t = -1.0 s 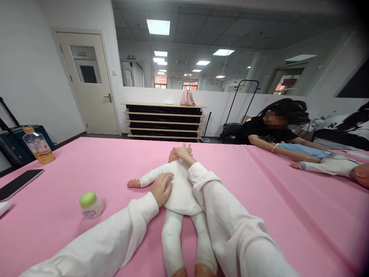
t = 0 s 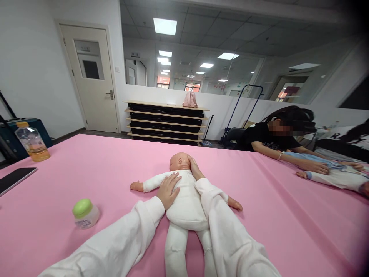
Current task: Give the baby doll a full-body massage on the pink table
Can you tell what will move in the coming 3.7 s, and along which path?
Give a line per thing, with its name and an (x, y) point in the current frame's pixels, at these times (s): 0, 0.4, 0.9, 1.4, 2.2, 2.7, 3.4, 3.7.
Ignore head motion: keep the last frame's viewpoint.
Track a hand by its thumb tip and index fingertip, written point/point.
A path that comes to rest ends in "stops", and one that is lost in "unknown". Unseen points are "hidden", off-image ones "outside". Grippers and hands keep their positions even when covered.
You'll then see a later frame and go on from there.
right hand: (189, 156)/(186, 155) (185, 157)/(184, 150) (188, 165)/(187, 157) (192, 212)/(183, 198) (194, 210)/(186, 199) (194, 209)/(186, 198) (201, 201)/(198, 190) (199, 203)/(196, 190)

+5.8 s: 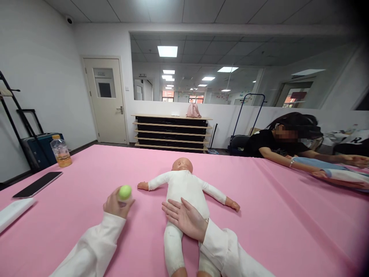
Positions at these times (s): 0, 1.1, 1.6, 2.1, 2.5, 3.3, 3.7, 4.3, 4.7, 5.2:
small jar with green lid: (125, 198) (137, 202) stops
left hand: (132, 196)/(121, 186) (167, 240)/(170, 217) outside/(202, 232) (198, 255)/(210, 245) (200, 215)/(209, 218) (183, 205)/(188, 205) (193, 222)/(206, 225) (183, 210)/(184, 196) (197, 227)/(188, 223) (198, 217)/(205, 204)
right hand: (181, 197)/(168, 199) (178, 203)/(161, 213) unknown

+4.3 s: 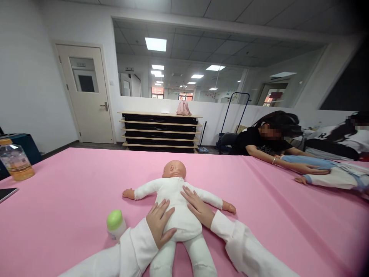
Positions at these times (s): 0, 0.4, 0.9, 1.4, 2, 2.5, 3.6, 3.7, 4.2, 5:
left hand: (175, 229)/(175, 210) (192, 255)/(181, 248) (193, 240)/(200, 220) (181, 235)/(184, 234) (186, 247)/(206, 239) (175, 230)/(180, 220) (181, 243)/(185, 219) (174, 236)/(176, 214) (164, 236)/(166, 243) (170, 193)/(166, 180)
right hand: (186, 205)/(179, 192) (179, 209)/(171, 218) (169, 192)/(162, 186) (188, 213)/(180, 217) (159, 199)/(151, 199) (181, 205)/(174, 195) (169, 201)/(164, 189) (173, 205)/(168, 192) (189, 242)/(185, 220) (175, 196)/(179, 182)

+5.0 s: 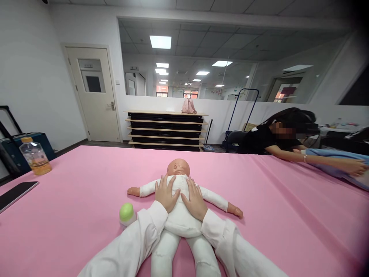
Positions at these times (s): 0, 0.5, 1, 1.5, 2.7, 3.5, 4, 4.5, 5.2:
left hand: (178, 189)/(174, 177) (172, 189)/(157, 181) (170, 196)/(179, 186) (167, 190)/(157, 179) (155, 188)/(146, 178) outside/(186, 270) outside/(179, 264) outside outside
right hand: (183, 193)/(186, 179) (193, 196)/(200, 187) (192, 194)/(186, 186) (197, 195)/(199, 185) (208, 195)/(213, 187) outside/(186, 247) outside/(190, 269) outside outside

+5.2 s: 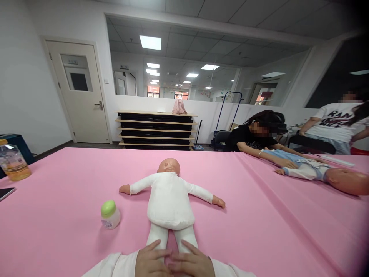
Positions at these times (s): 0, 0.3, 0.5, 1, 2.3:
left hand: outside (165, 263)/(174, 267) (163, 208)/(166, 210) (167, 205)/(168, 208) (168, 185)/(168, 188)
right hand: outside/(168, 276) outside (184, 214)/(179, 207) (173, 205)/(170, 204) (171, 187)/(169, 187)

